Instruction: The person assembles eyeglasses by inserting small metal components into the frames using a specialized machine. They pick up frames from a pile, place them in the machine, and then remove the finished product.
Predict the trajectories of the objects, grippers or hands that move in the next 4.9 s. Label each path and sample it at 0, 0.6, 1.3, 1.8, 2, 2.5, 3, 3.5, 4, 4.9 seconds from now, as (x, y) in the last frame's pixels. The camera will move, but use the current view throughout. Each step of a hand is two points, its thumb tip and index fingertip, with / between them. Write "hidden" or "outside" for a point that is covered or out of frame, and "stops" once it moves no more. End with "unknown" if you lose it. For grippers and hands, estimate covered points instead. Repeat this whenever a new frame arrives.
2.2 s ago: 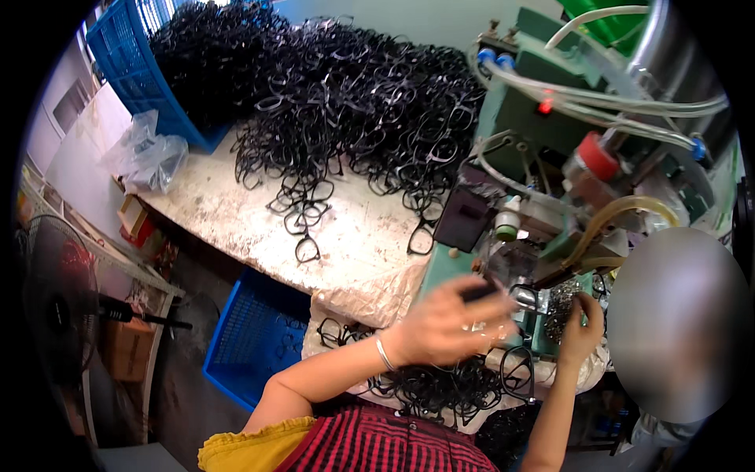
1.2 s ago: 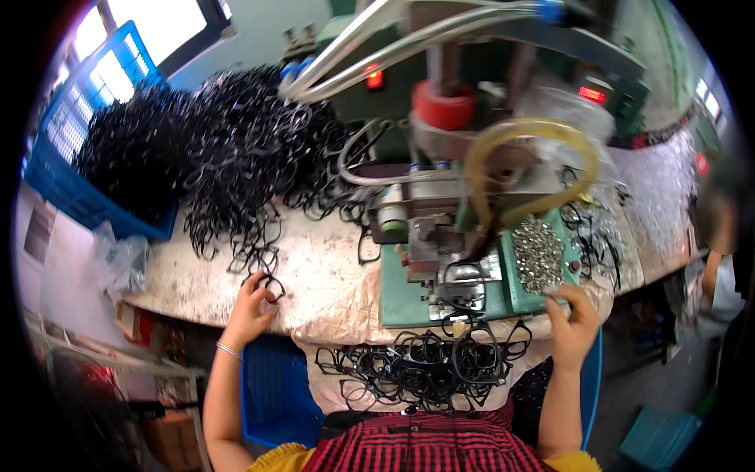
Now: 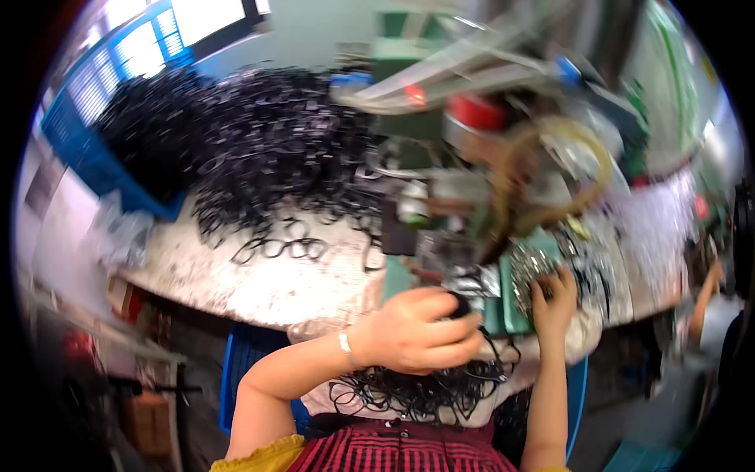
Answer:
black eyeglass frame: (291, 248) (291, 248) (319, 218) (343, 249) (421, 201) (501, 338) (511, 326) (516, 326) (516, 326) hidden
black eyeglass frame: hidden hidden hidden hidden (302, 243) (302, 243) (302, 243) (305, 241) (349, 208) (371, 303)
left hand: (452, 348)/(473, 334) (258, 248)/(256, 235) (324, 223)/(327, 211) (344, 259)/(352, 250) (427, 242)/(430, 222) (472, 342)/(482, 333) (470, 347)/(484, 334) (305, 240)/(298, 243) (342, 210)/(341, 196) (427, 294)/(436, 275)
right hand: (536, 286)/(542, 282) (549, 273)/(548, 269) (527, 292)/(531, 284) (494, 269)/(513, 244) (485, 269)/(504, 239) (543, 305)/(551, 298) (533, 274)/(533, 264) (551, 263)/(553, 253) (550, 282)/(551, 272) (488, 299)/(504, 257)

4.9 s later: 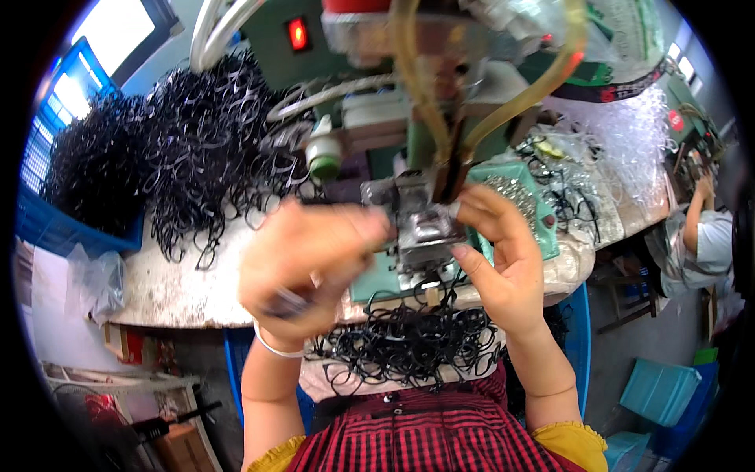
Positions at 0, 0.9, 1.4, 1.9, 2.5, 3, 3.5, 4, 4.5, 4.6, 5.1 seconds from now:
black eyeglass frame: (304, 289) (439, 290) (439, 290) (439, 290) hidden hidden hidden hidden hidden hidden hidden
black eyeglass frame: hidden hidden hidden (290, 224) (253, 244) (446, 288) (438, 292) (438, 292) (438, 292) (438, 292) hidden
black eyeglass frame: hidden hidden hidden hidden (308, 228) (308, 228) (308, 228) (279, 234) (271, 257) (275, 244) (427, 270)
left hand: (373, 260)/(374, 237) (358, 286)/(333, 247) (320, 150)/(308, 138) (300, 210)/(286, 213) (232, 246)/(242, 236) (451, 303)/(462, 289) (222, 290)/(220, 282) (305, 242)/(301, 232) (262, 242)/(266, 247) (261, 242)/(264, 242) (419, 301)/(436, 294)
right hand: (458, 247)/(468, 194) (533, 214)/(534, 210) (515, 216)/(516, 205) (488, 218)/(490, 211) (439, 239)/(462, 187) (504, 217)/(510, 211) (556, 225)/(555, 221) (542, 233)/(545, 225) (456, 211)/(469, 191) (453, 213)/(470, 190) (481, 224)/(482, 200)

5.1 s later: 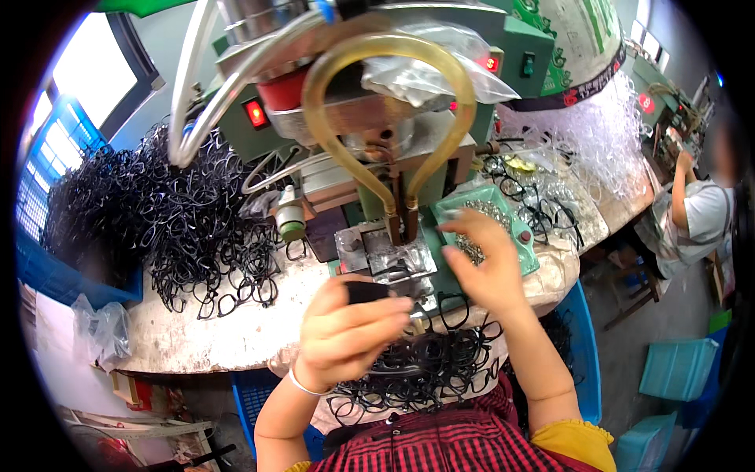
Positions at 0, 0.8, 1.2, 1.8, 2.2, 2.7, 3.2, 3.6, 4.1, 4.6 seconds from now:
black eyeglass frame: (395, 301) (418, 313) (418, 313) (418, 313) hidden hidden hidden hidden hidden hidden
black eyeglass frame: hidden (214, 303) (214, 303) (225, 295) (224, 302) (343, 328) (426, 308) (418, 315) stops
left hand: (395, 328)/(405, 321) (326, 263)/(309, 249) (245, 269)/(236, 272) (247, 292)/(242, 310) (240, 290)/(241, 300) (361, 344)/(377, 339) (405, 332)/(429, 324) (323, 227)/(266, 205) (239, 252)/(231, 241) (241, 279)/(235, 263)
right hand: (450, 252)/(449, 230) (482, 226)/(481, 218) (489, 239)/(488, 229) (438, 238)/(442, 229) (407, 250)/(422, 216) (498, 264)/(505, 256) (500, 228)/(498, 223) (490, 231)/(489, 224) (524, 269)/(525, 263) (425, 244)/(439, 218)

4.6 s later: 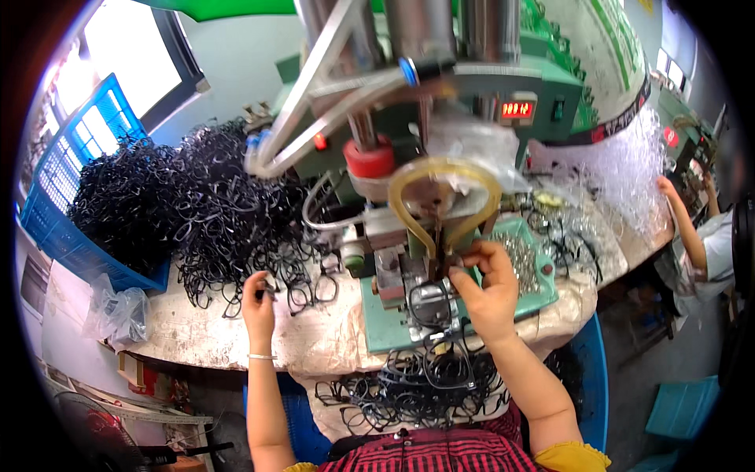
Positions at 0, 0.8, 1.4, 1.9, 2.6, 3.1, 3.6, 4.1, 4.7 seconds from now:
black eyeglass frame: (269, 287) (446, 333) (465, 326) (455, 329) (455, 329) hidden hidden hidden hidden
black eyeglass frame: hidden (323, 281) (323, 281) (319, 269) (262, 271) (321, 220) (309, 279) (477, 324) (475, 329)
left hand: (271, 290)/(266, 274) (441, 345)/(452, 332) (443, 348)/(450, 332) (333, 272)/(322, 264) (256, 264)/(260, 262) (333, 264)/(327, 239) (349, 292)/(348, 276) (440, 348)/(452, 334) (311, 295)/(301, 287)
right hand: (451, 271)/(465, 248) (513, 275)/(517, 264) (499, 261)/(498, 253) (496, 250)/(498, 240) (471, 265)/(474, 253) (443, 273)/(464, 240) (441, 298)/(462, 242) (514, 267)/(518, 261) (525, 256)/(528, 246)

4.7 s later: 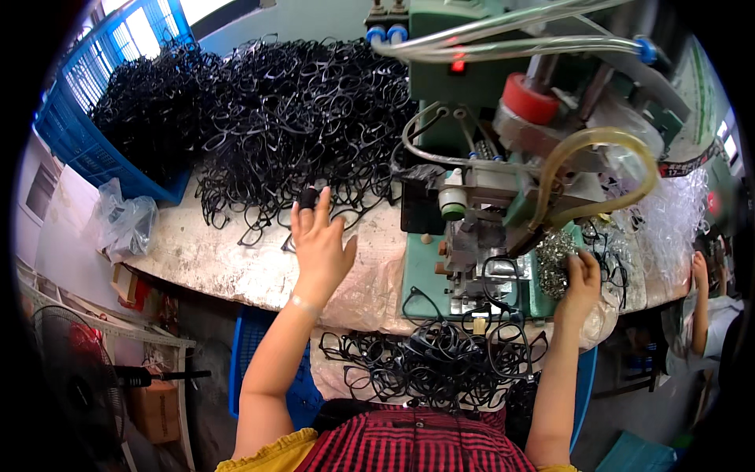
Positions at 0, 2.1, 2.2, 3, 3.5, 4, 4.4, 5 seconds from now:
black eyeglass frame: (306, 231) (495, 311) (497, 310) (508, 317) (508, 317) hidden hidden hidden
black eyeglass frame: hidden hidden hidden hidden hidden hidden (323, 231) (300, 242)
left hand: (350, 235)/(341, 224) (528, 361)/(516, 354) (529, 360)/(518, 353) (310, 213)/(302, 217) (288, 214)/(285, 206) (307, 203)/(312, 195) (307, 147)/(308, 156) (320, 257)/(315, 256)
right hand: (574, 259)/(579, 251) (566, 267)/(569, 264) (568, 265)/(571, 263) (562, 255)/(564, 245) (562, 291)/(565, 280) (518, 252)/(541, 218) (550, 280)/(570, 246) (564, 314)/(578, 297)

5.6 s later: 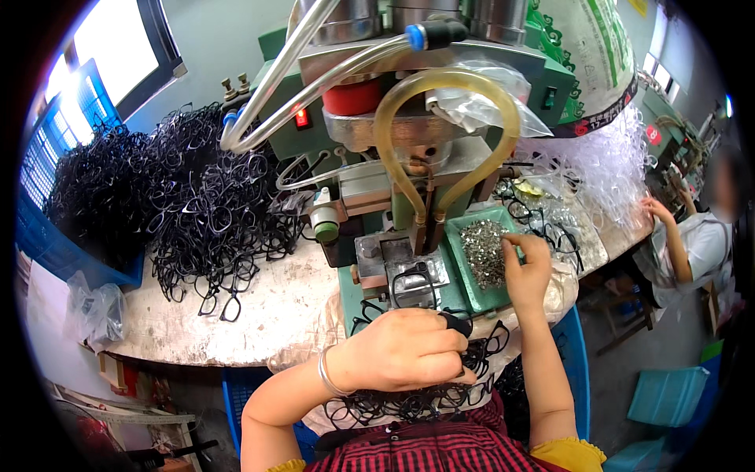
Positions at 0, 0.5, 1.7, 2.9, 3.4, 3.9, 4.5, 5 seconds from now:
black eyeglass frame: hidden hidden (235, 220) (426, 324) (441, 317) (440, 319) (440, 319) hidden
black eyeglass frame: hidden hidden (284, 287) (284, 287) (284, 287) (284, 287) (288, 275) (264, 290)
black eyeglass frame: hidden hidden (368, 323) (368, 323) (368, 323) (330, 310) (322, 316) (322, 316)
left hand: (463, 378)/(434, 362) (438, 380)/(418, 358) (245, 238)/(240, 228) (436, 308)/(446, 323) (460, 341)/(473, 351) (343, 434)/(334, 426) (289, 288)/(294, 283) (276, 272)/(273, 268)
right hand: (506, 246)/(508, 243) (473, 241)/(475, 237) (450, 256)/(467, 220) (492, 256)/(498, 249) (489, 243)/(489, 235) (504, 262)/(503, 254) (488, 269)/(485, 257) (424, 260)/(445, 212)

